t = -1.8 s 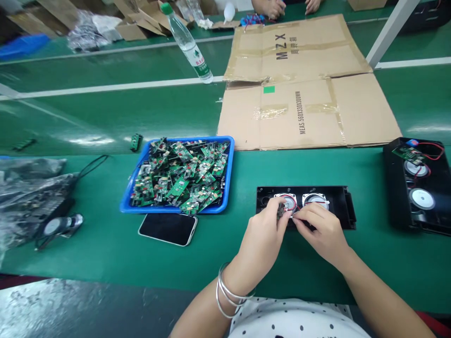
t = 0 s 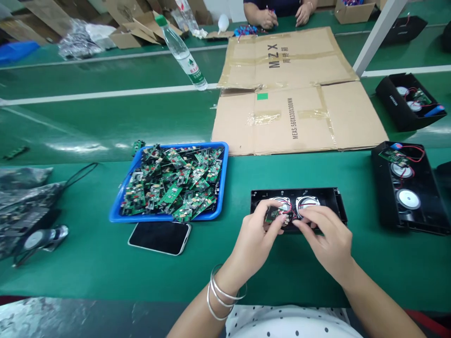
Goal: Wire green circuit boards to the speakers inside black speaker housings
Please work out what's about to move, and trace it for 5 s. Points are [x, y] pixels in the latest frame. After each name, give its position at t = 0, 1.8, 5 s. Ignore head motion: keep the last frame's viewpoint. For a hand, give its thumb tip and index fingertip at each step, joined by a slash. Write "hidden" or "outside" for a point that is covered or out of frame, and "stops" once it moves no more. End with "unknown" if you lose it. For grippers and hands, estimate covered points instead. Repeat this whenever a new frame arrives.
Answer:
round speaker driver with red lead: [44, 238] [44, 238] [20, 288]
left hand: [285, 215]/[283, 208] [286, 217]/[294, 210] [23, 283]/[73, 252]
right hand: [302, 218]/[299, 217] [293, 217]/[299, 215] [256, 239]/[255, 225]

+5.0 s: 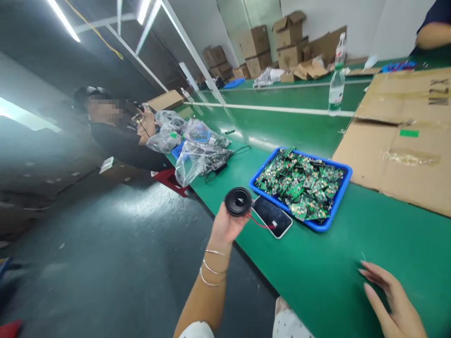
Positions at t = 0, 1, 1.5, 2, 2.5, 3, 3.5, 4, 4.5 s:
round speaker driver with red lead: [238, 202] [359, 270] [358, 271] [360, 276] [358, 276] [357, 278] [359, 275] stops
left hand: [229, 198]/[244, 195] [343, 259]/[348, 268] [346, 260]/[349, 274] [355, 271]/[352, 280] [353, 270]/[357, 280] [352, 268]/[359, 282] [351, 264]/[358, 279] [345, 263]/[346, 276] [344, 265]/[342, 275]
right hand: [367, 286]/[365, 267] [352, 303]/[357, 262] [353, 304]/[360, 265] [351, 306]/[365, 271] [355, 306]/[368, 274] [357, 306]/[369, 279] [355, 305]/[367, 274] [356, 309]/[359, 267] [361, 313]/[359, 266]

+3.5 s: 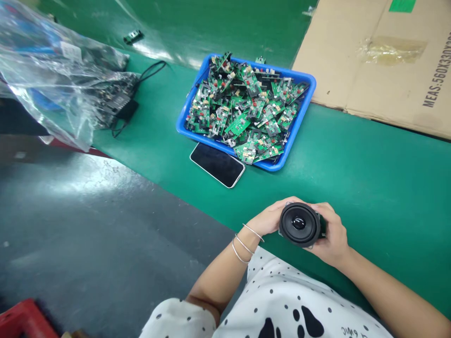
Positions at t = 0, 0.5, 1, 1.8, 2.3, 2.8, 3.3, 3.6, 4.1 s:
round speaker driver with red lead: [300, 223] [301, 220] [303, 221] [297, 215] [300, 217] [297, 215] [297, 214] stops
left hand: [299, 203]/[306, 210] [292, 203]/[295, 209] [291, 205]/[292, 210] [289, 205]/[285, 201] [287, 212]/[291, 203] [286, 203]/[292, 199] stops
right hand: [299, 233]/[312, 209] [299, 237]/[307, 201] [302, 242]/[307, 201] [315, 214]/[309, 199] [314, 214]/[306, 201] [314, 217]/[308, 203] [315, 219]/[306, 203] [314, 218]/[306, 201] [315, 214]/[305, 200]

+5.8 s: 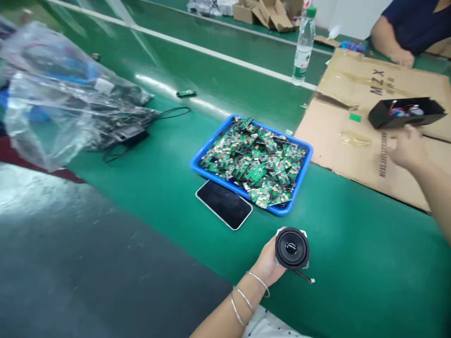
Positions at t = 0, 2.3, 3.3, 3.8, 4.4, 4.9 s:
round speaker driver with red lead: [292, 248] [154, 170] stops
black speaker housing: [407, 113] [355, 180] [340, 245] [340, 245] [346, 267] [379, 289]
green circuit board: [289, 132] hidden hidden [286, 113] [339, 192] [309, 216]
left hand: [286, 234]/[295, 241] [195, 203]/[192, 195] unknown
right hand: [379, 145]/[390, 138] [355, 192]/[356, 185] unknown

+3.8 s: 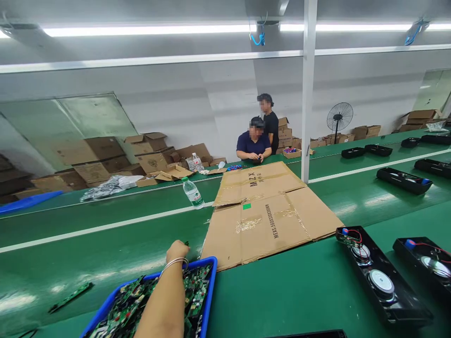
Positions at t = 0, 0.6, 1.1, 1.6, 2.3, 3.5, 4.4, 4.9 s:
black speaker housing: [317, 334] outside outside stops
green circuit board: [186, 245] [204, 317] outside outside outside outside outside outside
left hand: [194, 242]/[190, 242] [211, 292]/[205, 288] outside outside outside outside outside outside

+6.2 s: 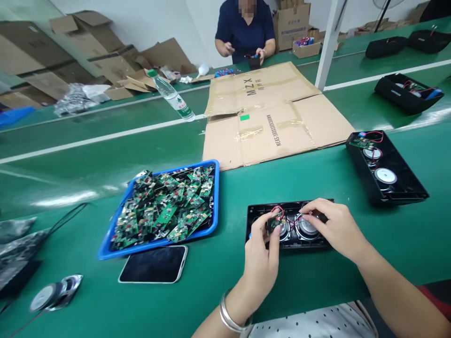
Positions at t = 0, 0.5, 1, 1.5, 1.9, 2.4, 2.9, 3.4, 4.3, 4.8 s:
green circuit board: [276, 224] [277, 231] [278, 230] [279, 232] [278, 231] [274, 235] [274, 236] [272, 236] [280, 238] [285, 237]
left hand: [276, 230]/[273, 214] [278, 239]/[274, 221] [279, 236]/[276, 219] [280, 238]/[276, 221] [279, 237]/[279, 221] [277, 237]/[276, 222] [275, 236]/[277, 223] [275, 236]/[273, 226] [278, 245]/[281, 235] [277, 247]/[284, 239]
right hand: [306, 213]/[304, 217] [292, 224]/[288, 225] [292, 225]/[287, 231] [292, 230]/[294, 238] [294, 231]/[288, 240] [292, 234]/[291, 241] [292, 237]/[286, 242] [292, 238]/[286, 244] [289, 232]/[286, 225] [300, 221]/[291, 223]

